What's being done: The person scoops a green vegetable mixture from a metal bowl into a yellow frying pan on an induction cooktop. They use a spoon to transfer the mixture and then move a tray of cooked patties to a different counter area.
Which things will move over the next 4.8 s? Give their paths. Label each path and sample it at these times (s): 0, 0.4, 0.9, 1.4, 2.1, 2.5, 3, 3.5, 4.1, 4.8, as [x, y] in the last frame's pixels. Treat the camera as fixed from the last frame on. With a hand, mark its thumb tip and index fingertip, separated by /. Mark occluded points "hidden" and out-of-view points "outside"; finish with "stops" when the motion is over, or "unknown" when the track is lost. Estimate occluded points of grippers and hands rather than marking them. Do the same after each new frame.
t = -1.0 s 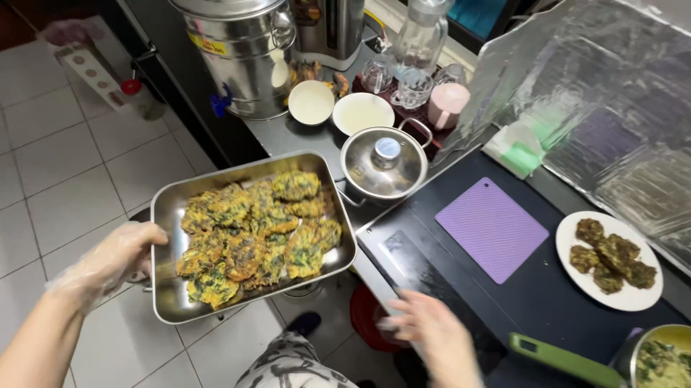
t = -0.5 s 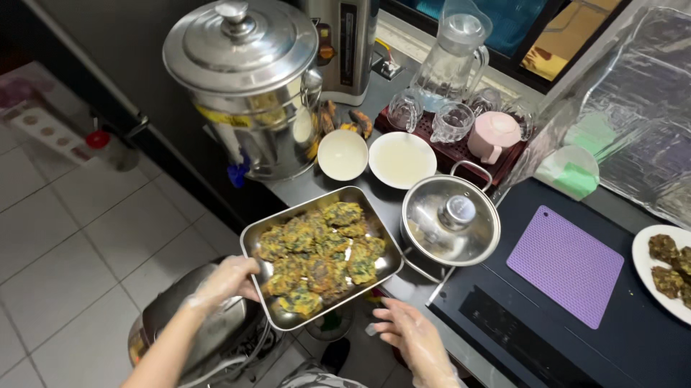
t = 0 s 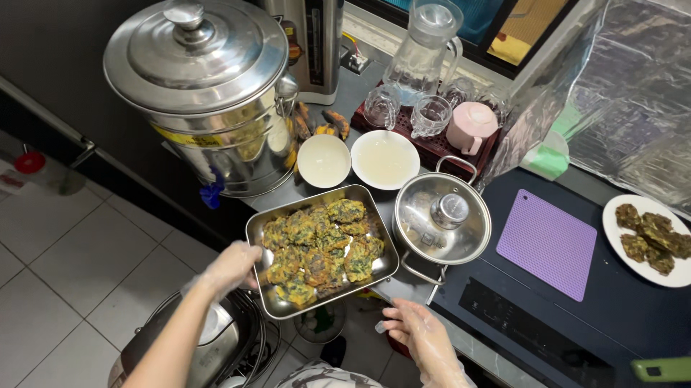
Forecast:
rectangular metal tray of patties: [322, 251] [326, 239] [328, 241] [397, 225] hidden hidden hidden hidden hidden hidden
white plate of fried patties: [650, 239] [650, 239] [650, 239] [650, 239] [658, 241] [666, 243] outside outside outside outside
left hand: [260, 256]/[258, 267] [263, 231]/[260, 243] [266, 222]/[250, 214] [531, 277]/[542, 260] [600, 252]/[595, 239] [616, 243]/[613, 234] [654, 237]/[646, 231] outside outside outside
right hand: [404, 299]/[394, 302] [392, 290]/[389, 291] [427, 303]/[417, 304] [610, 373]/[588, 356] outside outside outside outside outside outside

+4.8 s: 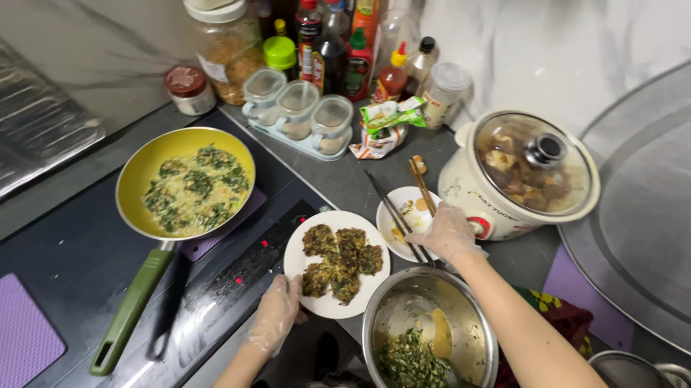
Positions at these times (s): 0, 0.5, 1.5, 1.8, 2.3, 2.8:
black chopsticks: [398, 219] [398, 219] [395, 201] [341, 178] [320, 224] [288, 298]
brown wooden chopsticks: [425, 195] [419, 198] [437, 214] [433, 204] [454, 168] outside
small white stained dish: [411, 222] [411, 222] [411, 222] [405, 220] [408, 196] outside
left hand: [300, 277]/[295, 294] [322, 258]/[315, 250] [395, 223]/[394, 223] [346, 204]/[349, 208] [318, 245]/[334, 234] [293, 341]/[302, 328]
right hand: [406, 238]/[439, 215] [408, 223]/[432, 219] [447, 241]/[446, 255] [437, 235]/[442, 236] [452, 212]/[460, 209] outside

